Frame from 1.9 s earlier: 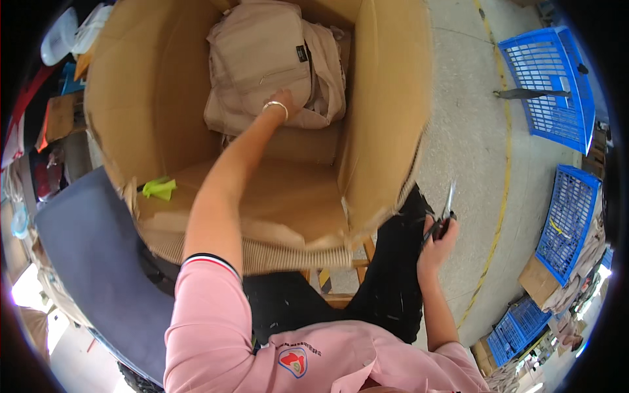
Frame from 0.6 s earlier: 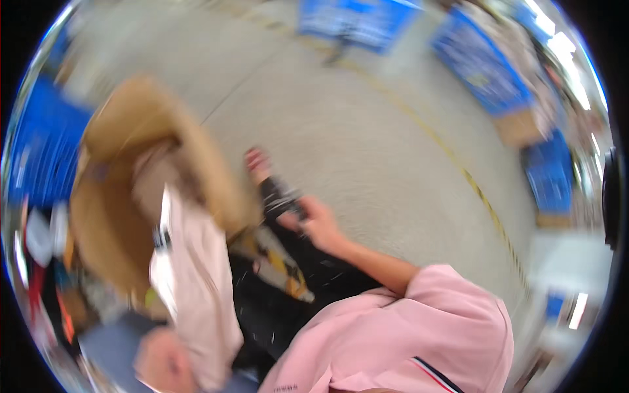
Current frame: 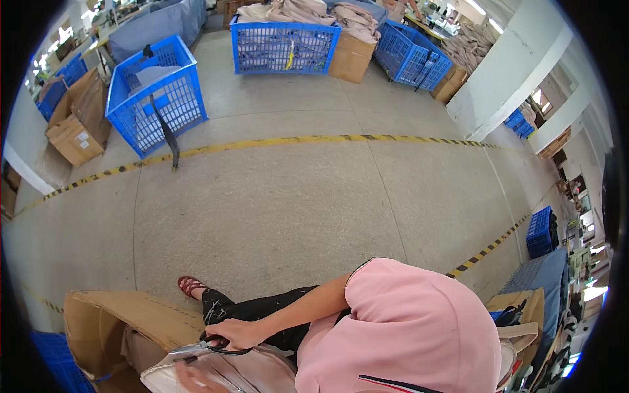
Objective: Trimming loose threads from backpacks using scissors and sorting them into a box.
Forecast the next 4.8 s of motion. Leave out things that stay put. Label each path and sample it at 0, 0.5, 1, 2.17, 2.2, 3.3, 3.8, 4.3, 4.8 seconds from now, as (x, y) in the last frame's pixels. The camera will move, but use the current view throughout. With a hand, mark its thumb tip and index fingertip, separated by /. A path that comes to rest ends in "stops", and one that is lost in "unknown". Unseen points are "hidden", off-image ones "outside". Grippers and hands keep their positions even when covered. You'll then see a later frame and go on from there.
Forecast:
black-handled scissors: (201, 348) (215, 331) (191, 347) (233, 316) (234, 318) (225, 332) (222, 320) (222, 320) (233, 307)
beige backpack: (231, 375) (229, 374) (228, 379) (222, 379) (222, 380) (224, 382) (223, 377) (224, 382) outside
left hand: (197, 368)/(183, 365) (161, 355)/(160, 356) (169, 357)/(165, 357) (160, 350)/(158, 351) (160, 351)/(158, 352) (161, 355)/(158, 353) outside outside outside
right hand: (225, 354)/(217, 339) (229, 347)/(222, 330) (203, 355)/(196, 341) (242, 333)/(241, 315) (245, 333)/(243, 314) (238, 346)/(233, 323) (233, 336)/(236, 319) (232, 336)/(242, 321) (229, 317)/(237, 316)

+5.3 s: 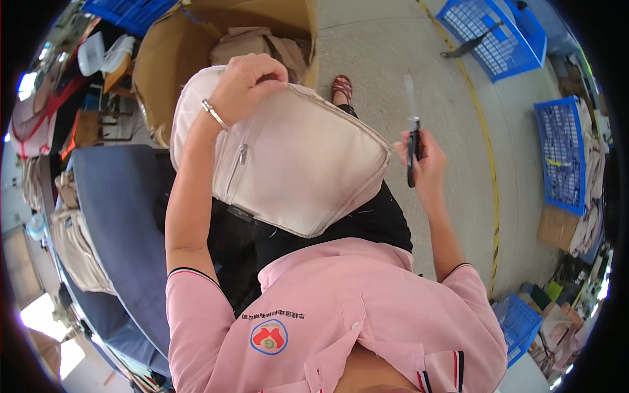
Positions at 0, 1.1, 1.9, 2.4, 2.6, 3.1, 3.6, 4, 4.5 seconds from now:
black-handled scissors: (414, 133) (356, 122) (352, 116) (353, 120) (352, 118) (355, 115) (344, 109) (376, 113) (418, 103)
beige backpack: (285, 157) (279, 148) (276, 148) (277, 148) (276, 147) (277, 150) (275, 150) (270, 146) (143, 127)
left hand: (280, 86)/(277, 85) (283, 88)/(282, 86) (287, 87)/(287, 86) (289, 88)/(289, 87) (287, 88)/(288, 87) (289, 88)/(291, 88) (282, 72)/(290, 63) (197, 91)/(199, 93) (34, 193)/(31, 189)
right hand: (403, 140)/(409, 136) (346, 148)/(377, 128) (343, 143)/(375, 122) (343, 144)/(375, 130) (342, 142)/(374, 127) (344, 142)/(377, 129) (337, 136)/(369, 116) (361, 133)/(386, 136) (403, 105)/(400, 127)

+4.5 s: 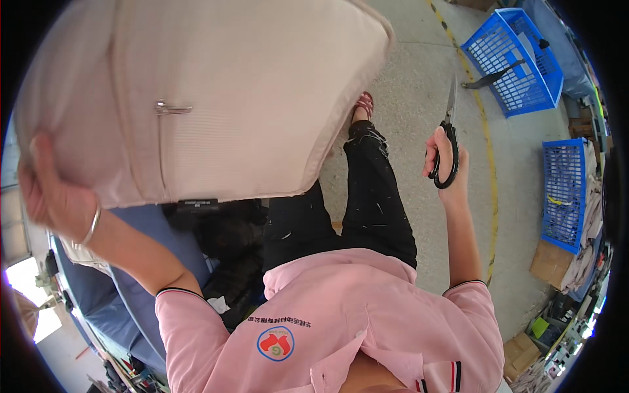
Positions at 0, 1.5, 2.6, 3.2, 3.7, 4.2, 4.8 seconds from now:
black-handled scissors: (448, 130) (392, 173) (404, 168) (393, 155) (436, 157) (426, 159) (472, 172)
beige backpack: (201, 98) (65, 222) hidden (71, 220) stops
beige backpack: (318, 50) (318, 50) (312, 73) (330, 1) (361, 114) (369, 134) (336, 133)
left hand: (46, 148)/(43, 143) (92, 243)/(86, 249) (327, 115)/(319, 115) (249, 17)/(252, 23) (332, 223)/(319, 230) (332, 244)/(341, 230) (169, 140)/(165, 117)
right hand: (435, 129)/(428, 149) (381, 174)/(386, 185) (390, 173)/(405, 174) (383, 164)/(398, 170) (404, 167)/(402, 158) (384, 170)/(393, 149) (434, 166)/(428, 160)

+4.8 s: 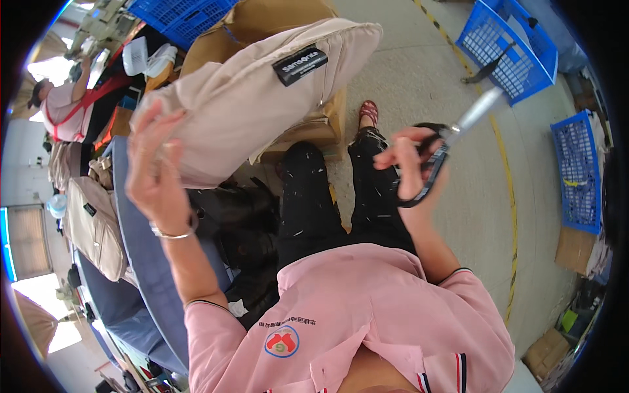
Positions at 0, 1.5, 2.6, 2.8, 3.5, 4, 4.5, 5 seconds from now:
black-handled scissors: (445, 140) (357, 156) (375, 124) (388, 131) (411, 142) (424, 162) (379, 121) (373, 122)
beige backpack: (255, 98) (277, 158) (293, 157) (271, 149) (297, 163) (311, 149) (308, 144) (302, 142)
left hand: (179, 137)/(176, 121) (228, 102)/(240, 101) (284, 203)/(290, 209) (238, 188)/(247, 191) (289, 127)/(290, 123) (265, 111)/(265, 110) (262, 106)/(263, 105) (258, 106)/(258, 104)
right hand: (404, 140)/(401, 139) (349, 183)/(379, 162) (366, 139)/(369, 131) (367, 153)/(372, 136) (401, 141)/(411, 133) (408, 173)/(418, 162) (382, 148)/(397, 111) (376, 145)/(393, 121)

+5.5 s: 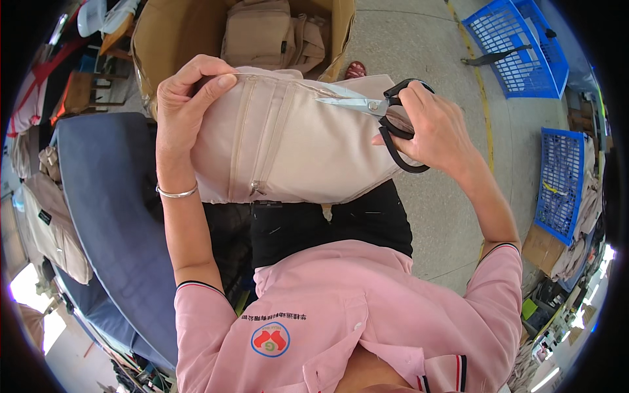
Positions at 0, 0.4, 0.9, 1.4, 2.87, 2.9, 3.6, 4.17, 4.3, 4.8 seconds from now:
black-handled scissors: (380, 108) (381, 109) (379, 106) (377, 102) (392, 81) (402, 82) (414, 117) (408, 134) (407, 132) (412, 143)
beige backpack: (295, 136) (293, 136) (293, 135) (292, 134) (279, 148) (281, 151) (40, 226) (46, 210) stops
left hand: (232, 80)/(233, 77) (233, 79)/(234, 76) (233, 80)/(232, 78) (235, 79)/(235, 77) (263, 113)/(246, 86) (264, 116)/(248, 90) (42, 277)/(47, 284) (72, 208)/(72, 201) (65, 204)/(63, 199) (230, 59)/(224, 60)
right hand: (377, 138)/(409, 111) (372, 140)/(406, 109) (373, 139)/(405, 107) (372, 136)/(405, 103) (368, 108)/(397, 89) (379, 102)/(406, 88) (408, 126)/(418, 132) (394, 137)/(406, 151) (395, 135)/(407, 150) (397, 146)/(410, 155)

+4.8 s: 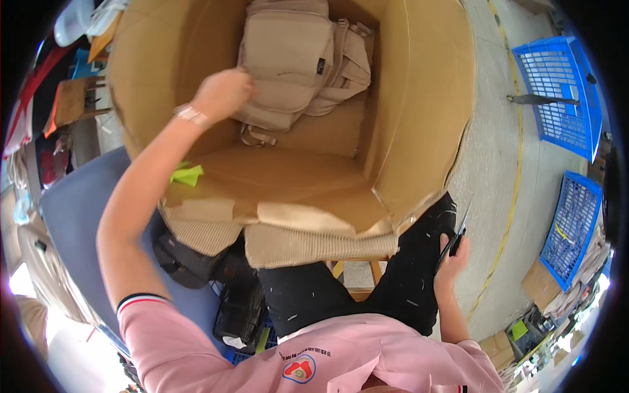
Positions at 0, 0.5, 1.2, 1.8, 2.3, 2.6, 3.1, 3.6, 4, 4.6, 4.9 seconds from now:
black-handled scissors: (459, 234) (451, 231) (440, 227) (466, 276) (461, 244) (439, 260) (424, 269) (437, 253) (444, 249) (420, 268) (452, 272)
beige backpack: (283, 64) (284, 65) (178, 95) (372, 289) (356, 291) (362, 297) (376, 308) (374, 290) (349, 262) (336, 284) (313, 365)
left hand: (253, 93)/(245, 90) (305, 107)/(295, 103) (31, 181)/(23, 141) (403, 313)/(404, 313) (436, 222)/(454, 210) (434, 244)/(437, 235) (435, 259)/(440, 257) (303, 257)/(290, 242) (276, 285)/(275, 278) (248, 301)/(246, 297) (203, 377)/(199, 378)
right hand: (444, 236)/(453, 244) (447, 252)/(456, 250) (425, 232)/(437, 237) (440, 288)/(446, 280) (437, 261)/(453, 252) (414, 276)/(437, 266) (403, 290)/(432, 273) (417, 271)/(431, 266) (423, 264)/(441, 259) (396, 284)/(407, 277) (436, 274)/(437, 272)

